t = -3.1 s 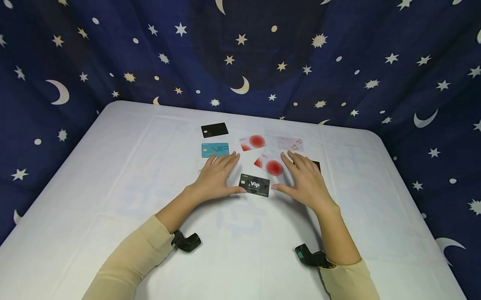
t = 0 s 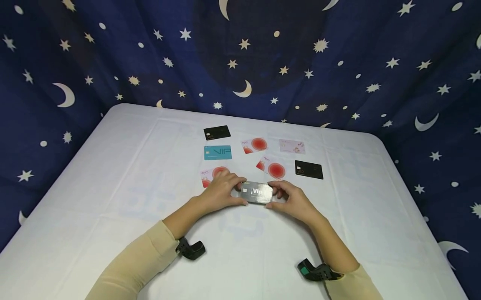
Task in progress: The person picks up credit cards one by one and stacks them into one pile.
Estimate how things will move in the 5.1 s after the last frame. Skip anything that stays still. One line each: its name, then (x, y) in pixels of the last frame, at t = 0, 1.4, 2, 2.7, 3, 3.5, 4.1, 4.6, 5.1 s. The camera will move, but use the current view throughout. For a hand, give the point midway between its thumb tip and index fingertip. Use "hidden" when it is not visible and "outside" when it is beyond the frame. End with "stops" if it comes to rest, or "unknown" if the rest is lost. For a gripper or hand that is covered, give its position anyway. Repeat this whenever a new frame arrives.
dark gray VIP card: (256, 193) (259, 207) stops
left hand: (254, 194) (256, 209) (257, 209) (256, 208) (256, 203) (251, 194) (235, 181) (219, 177) (212, 178)
right hand: (275, 197) (278, 213) (279, 213) (281, 213) (282, 210) (275, 200) (261, 187) (248, 179) (238, 175)

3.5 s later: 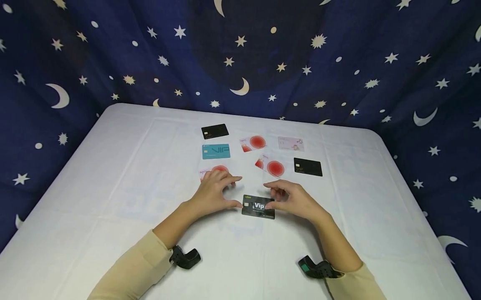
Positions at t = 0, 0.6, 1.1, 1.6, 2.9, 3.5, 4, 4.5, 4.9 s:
left hand: (249, 193) (233, 181) (217, 177) (211, 178) (210, 180) (212, 179) (212, 176) (215, 177) (218, 178)
right hand: (274, 199) (259, 186) (246, 179) (236, 174) (233, 174) (235, 174) (234, 175) (234, 177) (237, 179)

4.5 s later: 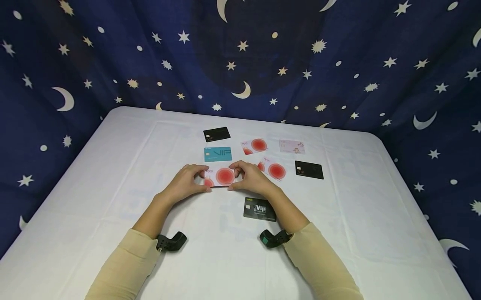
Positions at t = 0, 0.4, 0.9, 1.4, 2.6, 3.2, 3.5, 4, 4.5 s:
white card with red circle: (219, 177) (222, 179) (229, 181) (238, 186) (262, 204) (260, 207) stops
left hand: (217, 179) (220, 180) (226, 184) (234, 188) (257, 205) stops
right hand: (236, 179) (239, 181) (247, 184) (256, 189) (280, 210) (278, 213) stops

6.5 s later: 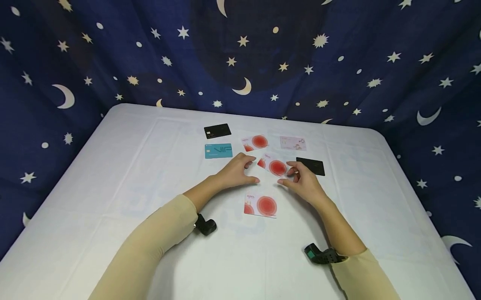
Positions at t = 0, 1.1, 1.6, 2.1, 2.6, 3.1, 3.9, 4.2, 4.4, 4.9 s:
white card with red circle: (273, 166) (272, 166) (273, 166) (272, 164) (270, 166) (271, 166) (267, 176) (266, 182) (265, 188) (264, 197)
left hand: (265, 170) (274, 162) (272, 162) (273, 162) (270, 165) (270, 165) (264, 176) (264, 184) (264, 189) (262, 199)
right hand: (291, 173) (291, 171) (291, 170) (288, 169) (287, 170) (288, 171) (285, 182) (285, 188) (284, 193) (282, 203)

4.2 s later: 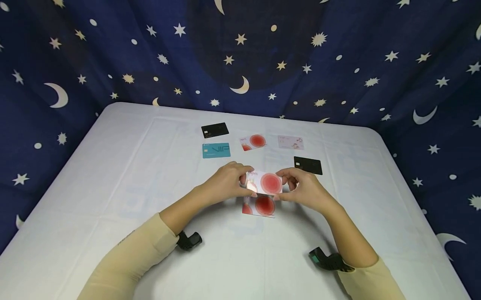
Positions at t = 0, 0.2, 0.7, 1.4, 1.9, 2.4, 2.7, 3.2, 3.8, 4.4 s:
white card with red circle: (265, 182) (264, 188) (262, 197) (261, 203) (260, 205) stops
left hand: (262, 184) (262, 189) (260, 199) (259, 205) (258, 205) (257, 205) (256, 205) (256, 205) (256, 203) (252, 195)
right hand: (283, 188) (282, 193) (281, 203) (278, 210) (278, 211) (277, 211) (278, 211) (277, 210) (279, 206) (280, 192)

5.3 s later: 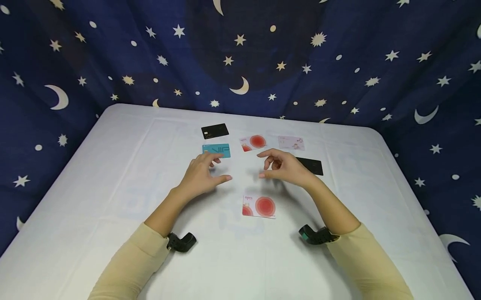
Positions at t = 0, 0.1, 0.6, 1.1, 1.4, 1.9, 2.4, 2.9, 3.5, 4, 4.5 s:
left hand: (233, 166) (229, 162) (218, 150) (211, 149) (211, 151) (212, 150) (212, 151) (212, 149) (213, 150) (214, 155) (217, 159)
right hand: (266, 167) (264, 165) (252, 159) (242, 153) (235, 152) (233, 150) (234, 150) (235, 149) (233, 152) (234, 156) (240, 160)

